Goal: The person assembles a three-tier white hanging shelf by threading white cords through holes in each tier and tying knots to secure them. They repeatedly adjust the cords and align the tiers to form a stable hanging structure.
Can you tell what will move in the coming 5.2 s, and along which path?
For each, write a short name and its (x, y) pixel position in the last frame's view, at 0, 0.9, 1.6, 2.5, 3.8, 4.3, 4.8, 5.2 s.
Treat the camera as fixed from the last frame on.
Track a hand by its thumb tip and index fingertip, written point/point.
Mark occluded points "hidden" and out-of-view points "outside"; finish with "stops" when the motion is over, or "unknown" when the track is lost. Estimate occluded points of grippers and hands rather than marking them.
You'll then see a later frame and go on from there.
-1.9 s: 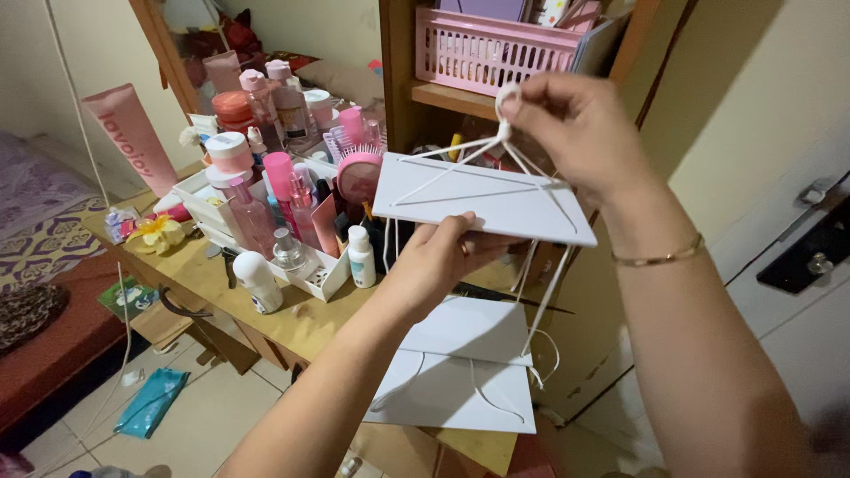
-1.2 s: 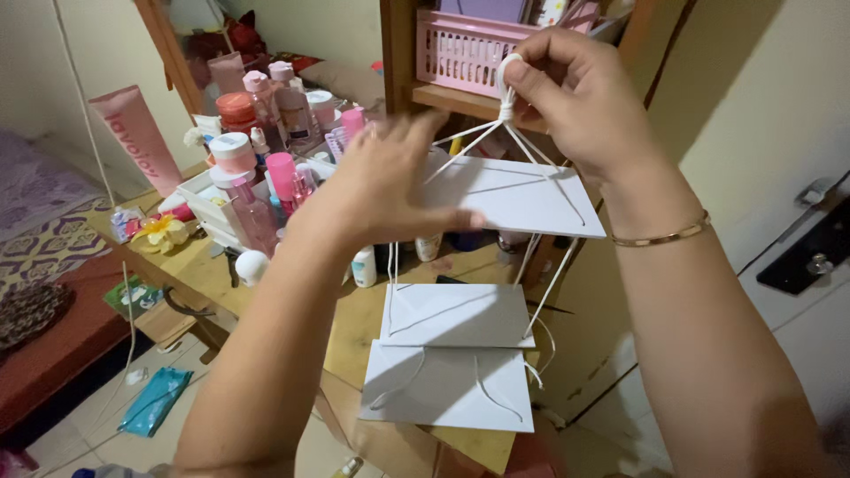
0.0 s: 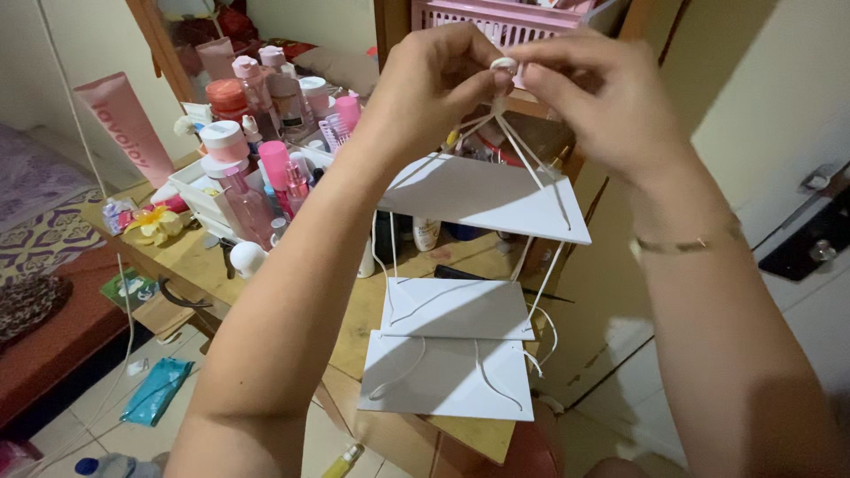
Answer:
white three-tier hanging shelf with cords: (471, 212) (456, 280) (459, 280) (461, 273) (476, 248) (473, 290) (470, 311) (484, 313)
left hand: (508, 72)/(497, 75) outside outside outside (492, 95)/(484, 98) (445, 224)/(447, 227) (516, 285)/(496, 273) (488, 273)/(483, 272)
right hand: (536, 84)/(537, 53) (510, 325)/(523, 251) (516, 342)/(525, 270) (559, 265)/(579, 214) (579, 218)/(583, 178) (538, 267)/(540, 236) (520, 303)/(526, 270) (516, 284)/(509, 262)

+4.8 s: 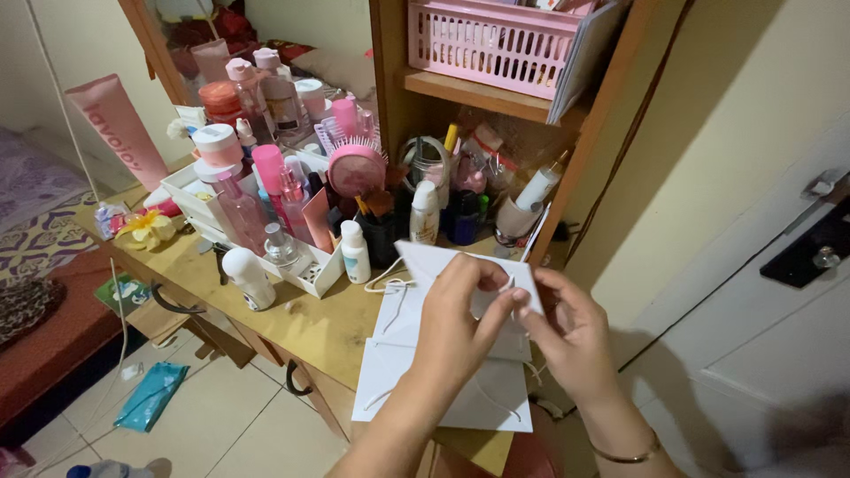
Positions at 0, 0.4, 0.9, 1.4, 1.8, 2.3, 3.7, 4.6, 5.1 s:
white three-tier hanging shelf with cords: (471, 319) (485, 321) (468, 315) (473, 291) (480, 265) (476, 288) (458, 348) stops
left hand: (518, 292)/(497, 280) (489, 280)/(484, 279) (514, 318)/(487, 267) (516, 339)/(548, 272) (496, 272)/(528, 242) (465, 257)/(492, 213) (499, 306)/(497, 301) (501, 303)/(494, 287) (497, 299)/(499, 287)
right hand: (523, 310)/(529, 275) (518, 290)/(510, 268) (495, 273)/(496, 267) (575, 271)/(580, 217) (635, 265)/(582, 217) (559, 284)/(559, 261) (504, 322)/(508, 287) (509, 303)/(507, 294) (508, 300)/(512, 293)

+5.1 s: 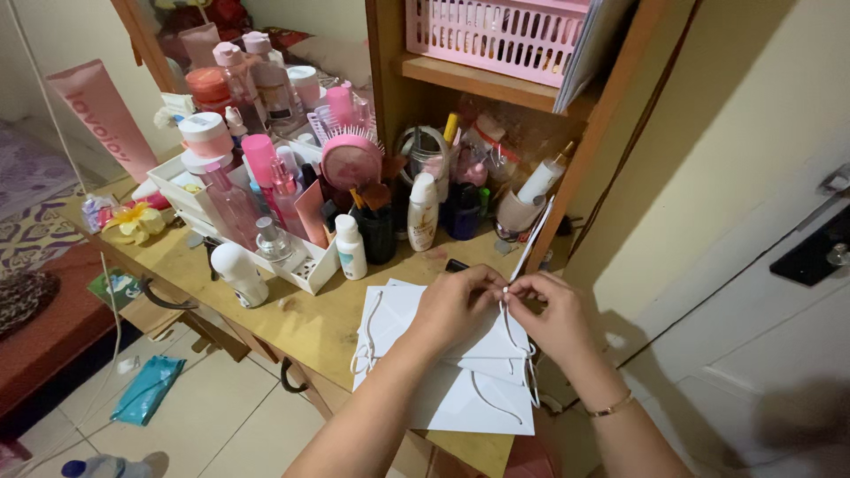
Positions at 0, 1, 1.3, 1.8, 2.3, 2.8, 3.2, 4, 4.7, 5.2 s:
right hand: (509, 297)/(513, 289) (507, 308)/(512, 302) (507, 310)/(513, 305) (509, 309)/(511, 299) (505, 306)/(511, 297) (510, 310)/(513, 302) (510, 311)/(517, 304) (507, 315)/(516, 306) (512, 301)/(508, 297) (514, 303)/(516, 296)

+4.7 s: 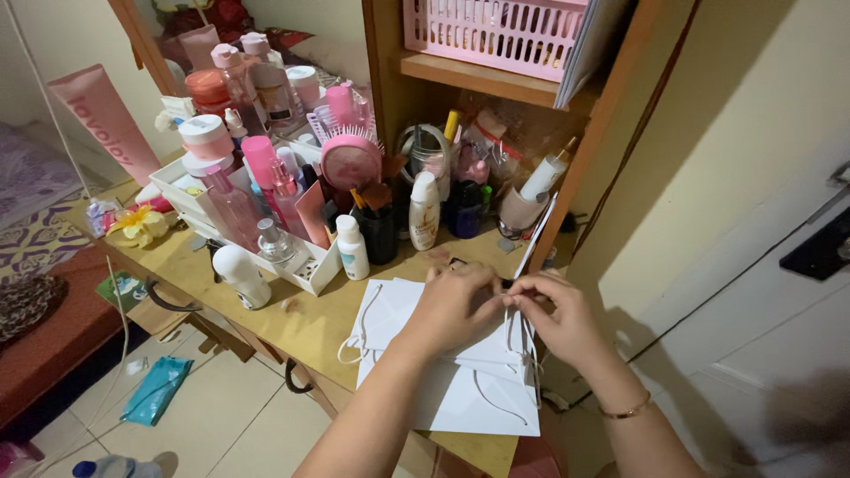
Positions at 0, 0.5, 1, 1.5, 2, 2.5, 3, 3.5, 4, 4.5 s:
white three-tier hanging shelf with cords: (461, 352) (459, 351) (459, 350) (459, 352) (456, 348) (456, 347) (456, 349) (450, 337) (459, 316) (466, 300)
left hand: (507, 303)/(494, 297) (499, 299)/(500, 285) (490, 284)/(490, 283) (501, 303)/(493, 295) (495, 281)/(488, 288) (497, 283)/(495, 289) (490, 340)/(499, 268) (458, 319)/(458, 267) (461, 289)/(463, 279) (477, 264)/(477, 263)
right hand: (513, 299)/(509, 295) (515, 302)/(517, 294) (517, 303)/(518, 293) (519, 307)/(517, 303) (521, 314)/(520, 312) (518, 318)/(518, 315) (512, 323)/(512, 302) (524, 319)/(518, 302) (526, 319)/(523, 294) (528, 325)/(521, 312)

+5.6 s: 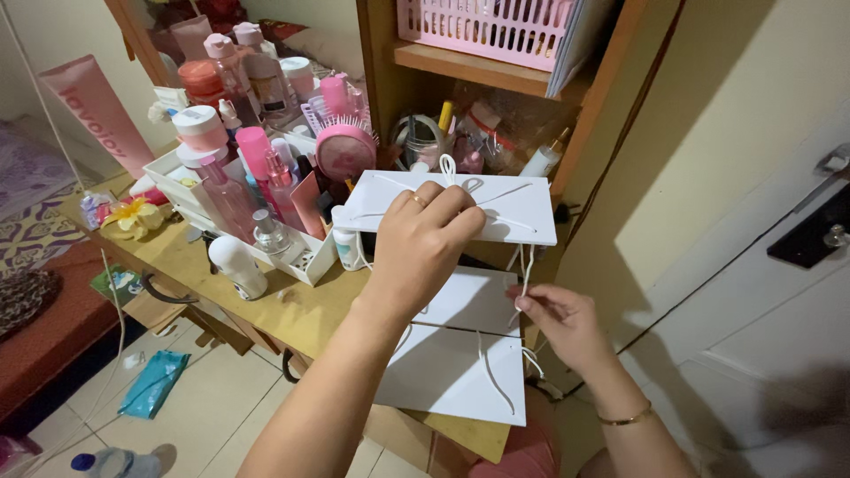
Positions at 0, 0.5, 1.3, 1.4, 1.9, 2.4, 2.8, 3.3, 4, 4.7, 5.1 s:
white three-tier hanging shelf with cords: (461, 281) (462, 281) (457, 279) (457, 279) (454, 278) (447, 277) (449, 278) (462, 277) (467, 256) (471, 269) (475, 268)
left hand: (469, 229)/(470, 223) (469, 227)/(470, 223) (461, 217)/(463, 214) (459, 215)/(462, 213) (460, 208)/(463, 204) (442, 204)/(440, 203) (444, 209)/(445, 203) (471, 249)/(468, 245) (487, 265)/(498, 254) (468, 246)/(495, 228) (492, 288)/(501, 235)
right hand: (520, 306)/(512, 295) (525, 300)/(524, 280) (526, 303)/(518, 288) (524, 299)/(514, 290) (526, 291)/(520, 290) (515, 297)/(506, 283) (524, 292)/(514, 285) (593, 234)/(587, 218) (487, 145)/(486, 145) (487, 128)/(485, 135) (467, 168)/(464, 170)

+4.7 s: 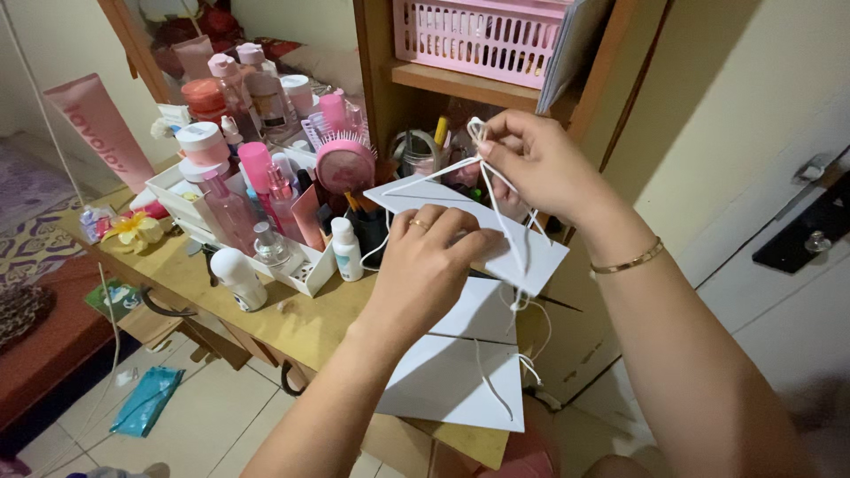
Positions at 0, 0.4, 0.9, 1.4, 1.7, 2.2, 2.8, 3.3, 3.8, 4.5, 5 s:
white three-tier hanging shelf with cords: (467, 279) (471, 278) (463, 277) (456, 296) (454, 303) (453, 308) (452, 287) (451, 306) stops
left hand: (464, 257)/(490, 239) (488, 298)/(496, 246) (484, 282)/(522, 238) (463, 266)/(484, 216) (461, 263)/(485, 213) (459, 279)/(482, 219) (423, 249)/(415, 201) (496, 234)/(499, 219) (491, 225)/(491, 203) (484, 237)/(479, 222) (485, 246)/(479, 226)
right hand: (481, 145)/(479, 151) (461, 183)/(459, 185) (457, 184)/(449, 184) (552, 207)/(540, 197) (516, 259)/(504, 243) (516, 235)/(510, 230) (502, 239)/(504, 232) (505, 241)/(504, 231) (512, 238)/(504, 232) (501, 239)/(497, 230) (495, 253)/(504, 238)

